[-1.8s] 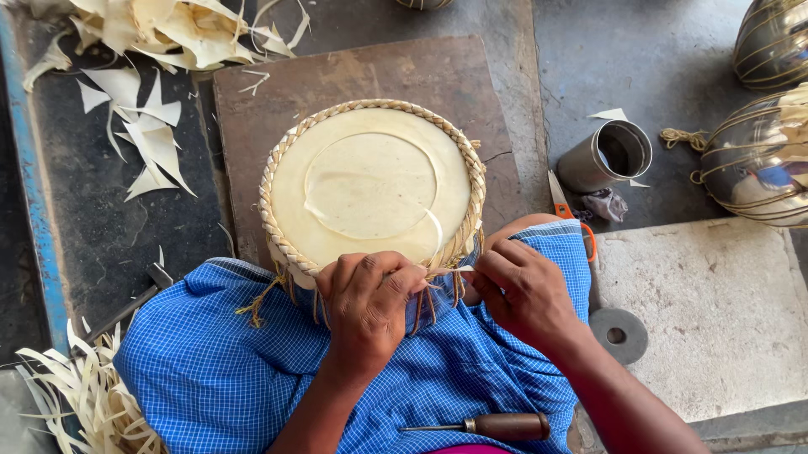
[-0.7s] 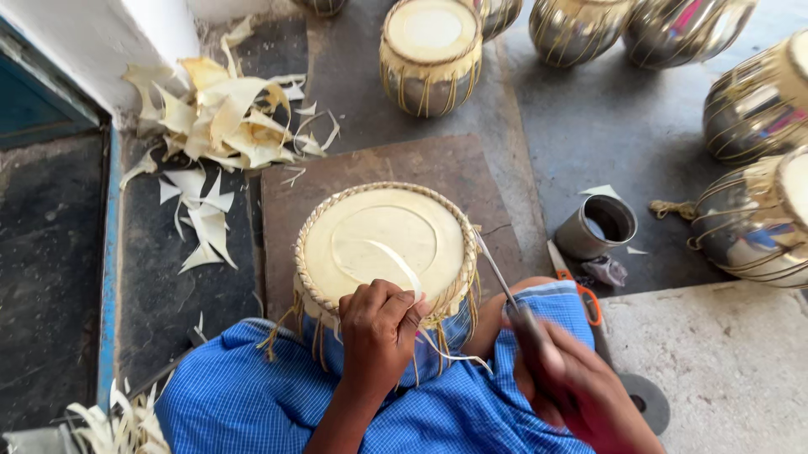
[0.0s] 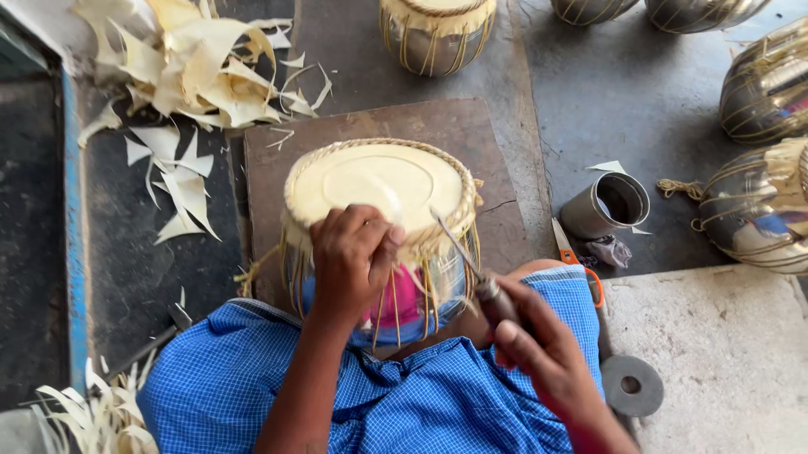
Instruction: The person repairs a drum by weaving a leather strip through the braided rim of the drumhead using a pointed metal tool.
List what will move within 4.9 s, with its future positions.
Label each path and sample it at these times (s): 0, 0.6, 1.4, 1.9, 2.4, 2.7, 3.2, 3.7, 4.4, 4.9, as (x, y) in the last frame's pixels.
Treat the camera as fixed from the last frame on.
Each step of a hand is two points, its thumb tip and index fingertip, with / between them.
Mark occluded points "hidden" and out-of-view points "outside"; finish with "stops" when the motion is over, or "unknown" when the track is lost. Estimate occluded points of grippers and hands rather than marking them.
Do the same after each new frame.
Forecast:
metal drum with braided rim: (380, 233) (372, 228) (366, 225) (360, 226) (356, 227) (352, 227) (353, 225) (369, 237) (387, 239) (396, 246)
wooden-handled awl: (487, 290) (461, 309) (449, 303) (439, 301) (430, 291) (427, 288) (424, 286) (420, 297) (452, 354) (452, 354)
pale leather lacing strip: (389, 199) (389, 199) (389, 199) (389, 199) (389, 199) (389, 199) (389, 199) (389, 199) (477, 342) (428, 253)
left hand: (399, 233)/(390, 235) (427, 246)/(386, 208) (433, 240)/(383, 216) (417, 236)/(370, 219) (404, 227)/(359, 221) (401, 226)/(360, 219) (404, 223)/(366, 219) (403, 247)/(391, 245) (423, 304)/(424, 296) (435, 307)/(422, 298)
right hand: (500, 326)/(493, 282) (466, 339)/(469, 298) (464, 328)/(452, 292) (455, 323)/(449, 290) (441, 305)/(439, 274) (441, 300)/(436, 270) (440, 295)/(422, 270) (418, 335)/(421, 289) (521, 376)/(508, 398) (458, 301)/(458, 291)

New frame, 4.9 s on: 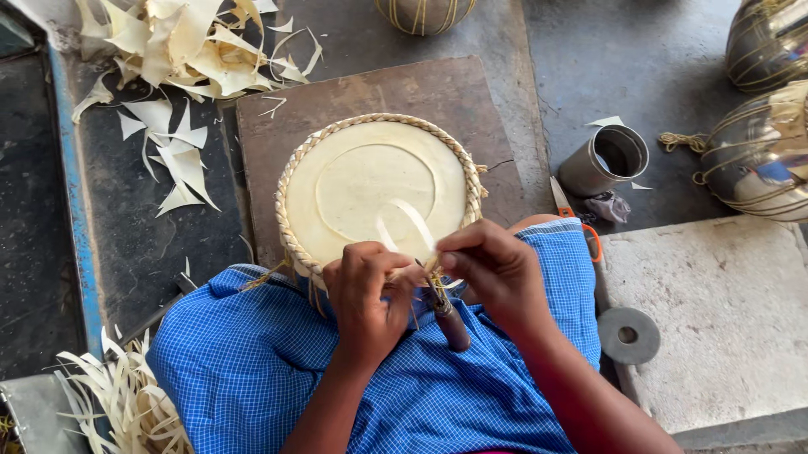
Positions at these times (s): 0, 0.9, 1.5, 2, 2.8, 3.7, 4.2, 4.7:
metal drum with braided rim: (379, 208) (369, 203) (369, 201) (368, 199) (377, 183) (373, 198) (363, 203) (360, 195)
wooden-handled awl: (447, 315) (447, 315) (447, 315) (447, 315) (431, 276) (470, 356) (445, 324) (445, 324)
pale leather lacing strip: (410, 214) (370, 253) (379, 249) (393, 254) (392, 140) (435, 297) (411, 274) (465, 314)
left hand: (421, 269)/(408, 260) (401, 268)/(390, 259) (404, 268)/(387, 273) (417, 266)/(403, 260) (408, 200)/(401, 171) (407, 273)/(422, 249) (410, 285)/(397, 252) (409, 278)/(404, 255)
right hand: (445, 261)/(446, 251) (442, 259)/(443, 237) (440, 254)/(435, 244) (422, 255)/(425, 235) (426, 256)/(403, 245) (463, 340)/(452, 319) (422, 288)/(438, 275) (460, 286)/(473, 275)

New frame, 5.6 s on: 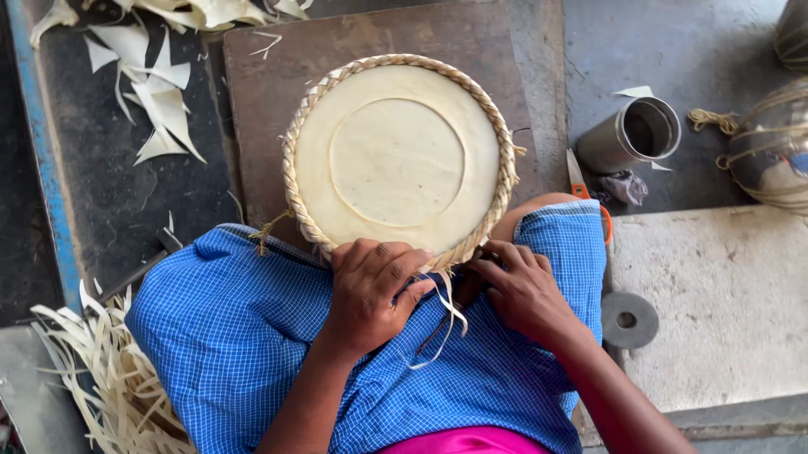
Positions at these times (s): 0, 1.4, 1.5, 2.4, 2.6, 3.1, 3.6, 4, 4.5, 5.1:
metal drum with braided rim: (399, 166) (392, 155) (389, 158) (385, 158) (384, 157) (381, 155) (395, 162) stops
wooden-handled awl: (462, 298) hidden hidden (414, 171) (368, 155) (379, 189) (401, 196) (393, 178) stops
pale leather lacing strip: (452, 309) (452, 309) (452, 309) (452, 309) (452, 309) (452, 309) (452, 309) (409, 272) stops
left hand: (434, 285)/(429, 254) (412, 234)/(403, 224) (409, 233)/(401, 217) (384, 237)/(384, 211) (370, 218)/(373, 196) (364, 216)/(357, 198) (364, 242)/(360, 229) (388, 266)/(377, 272) (376, 269)/(361, 281) (398, 277)/(406, 277)
right hand: (489, 293)/(471, 260) (642, 140)/(656, 121) (608, 143)/(623, 121) (398, 181)/(395, 128) (366, 90)/(364, 105) (343, 126)/(343, 143) (431, 122)/(411, 128) (405, 312)/(419, 281) (414, 286)/(411, 275) (409, 316)/(413, 326)

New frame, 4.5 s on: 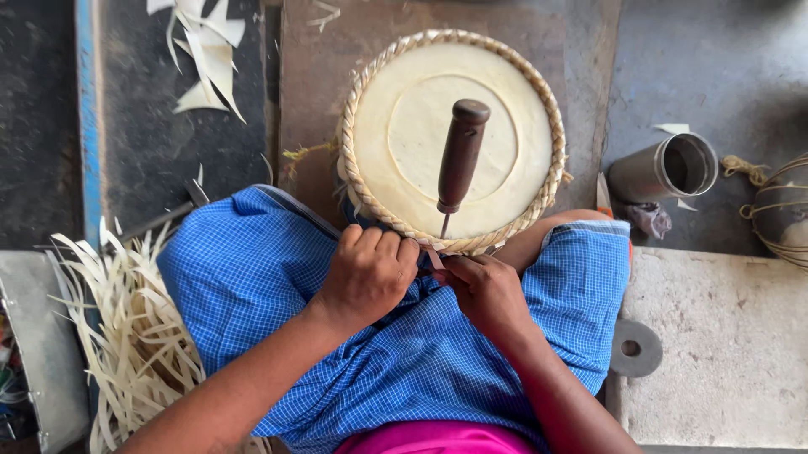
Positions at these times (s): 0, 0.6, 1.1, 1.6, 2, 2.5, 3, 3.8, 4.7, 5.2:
metal drum with braided rim: (452, 146) (452, 146) (452, 146) (452, 146) (452, 146) (452, 146) (452, 146) (445, 133) (459, 144) (447, 130)
wooden-handled awl: (461, 161) (461, 161) (461, 161) (461, 161) (461, 161) (461, 161) (456, 160) (629, 23) (454, 347) (454, 347)
pale leather lacing strip: (434, 261) (429, 263) (424, 267) (422, 270) (418, 266) (419, 266) (421, 268) (448, 228) (460, 245) (472, 246)
left hand: (412, 250)/(395, 259) (431, 261)/(438, 264) (437, 279)/(441, 275) (438, 284)/(440, 274) (421, 259)/(424, 257) (431, 262)/(433, 257) (439, 267)/(437, 257) (442, 247)/(460, 231) (447, 263)/(449, 238) (450, 247)/(439, 234)
right hand: (441, 275)/(440, 264) (431, 303)/(432, 314) (445, 288)/(443, 272) (445, 290)/(445, 275) (467, 282)/(481, 281) (459, 287)/(471, 283) (451, 142)/(474, 93) outside/(607, 36) (473, 222)/(490, 223) (437, 216)/(451, 209)

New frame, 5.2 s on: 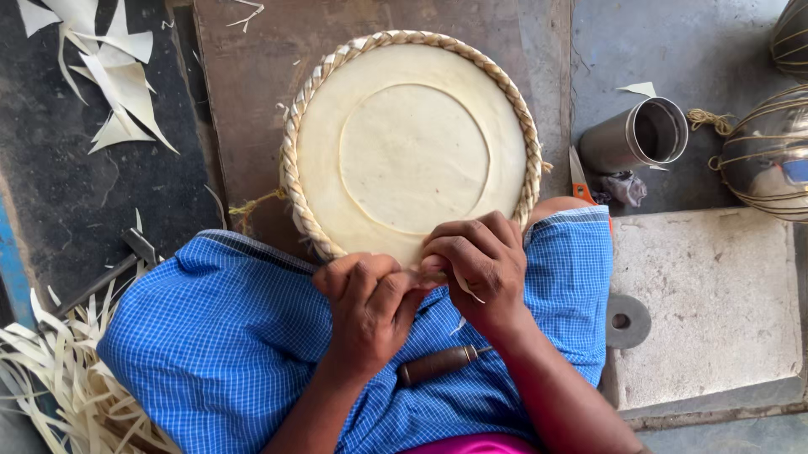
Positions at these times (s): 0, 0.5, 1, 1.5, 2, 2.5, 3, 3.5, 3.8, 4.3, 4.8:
metal drum with braided rim: (412, 156) (421, 162) (427, 163) (409, 174) (410, 170) (408, 160) (404, 154) (416, 162) (413, 175) (431, 167) (424, 170)
wooden-handled awl: (447, 363) (447, 363) (569, 316) (696, 134) (688, 217) (485, 196) (455, 219) (429, 239) (459, 221) (466, 207) (466, 207)
pale leather lacing strip: (460, 324) (460, 324) (460, 324) (460, 324) (460, 324) (460, 324) (460, 324) (460, 324) (460, 324) (429, 331) (431, 343)
pale leather lacing strip: (457, 277) (473, 264) (445, 256) stops
left hand: (434, 285)/(420, 275) (435, 301)/(423, 270) (434, 283)/(422, 261) (450, 272)/(438, 268) (436, 255)/(422, 254) (432, 243)/(420, 247) (417, 237)/(414, 235) (417, 244)/(408, 250) (431, 253)/(418, 243) (439, 298)/(421, 284) (446, 321)/(434, 314)
right hand: (415, 256)/(429, 247) (483, 295)/(502, 279) (576, 345)/(565, 290) (691, 131)/(728, 117) (705, 156)/(699, 134) (595, 94)/(535, 115) (429, 87)/(434, 140) (395, 161)/(381, 168) (474, 177)/(502, 137) (423, 324)/(419, 321) (420, 362)/(410, 363)

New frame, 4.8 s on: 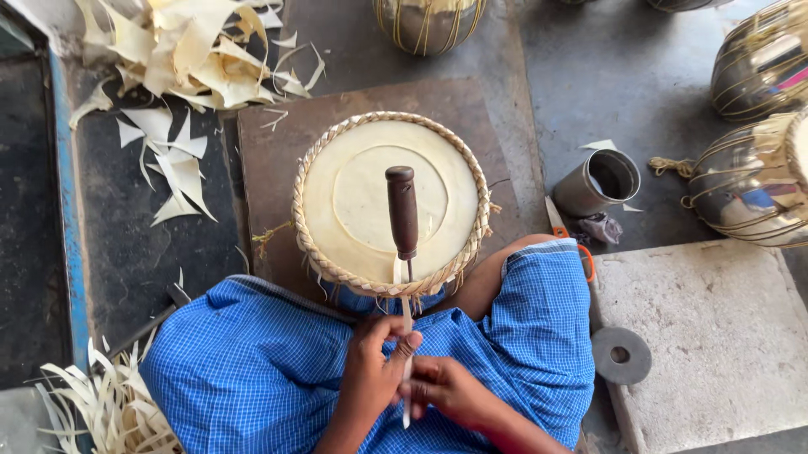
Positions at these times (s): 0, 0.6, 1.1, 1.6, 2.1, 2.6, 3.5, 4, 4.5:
wooden-handled awl: (403, 218) (403, 218) (403, 218) (403, 218) (403, 218) (403, 218) (435, 126) (419, 406) (449, 396)
pale leather lacing strip: (408, 359) (407, 340) (398, 336) (401, 334) (400, 329) (407, 326) (409, 298) (407, 262) (421, 256)
left hand: (415, 332)/(407, 328) (436, 359)/(433, 328) (407, 323)/(410, 317) (406, 320)/(404, 316) (407, 317)/(411, 311) (413, 313)/(390, 303) (412, 306)/(428, 291) (409, 302)/(403, 285) (408, 305)/(408, 284)
right hand: (402, 385)/(393, 386) (433, 366)/(430, 355) (454, 333)/(453, 325) (446, 341)/(445, 332) (426, 310)/(428, 300) (423, 317)/(424, 304) (459, 17)/(425, 64) (414, 414)/(396, 390) (432, 268)/(438, 256)

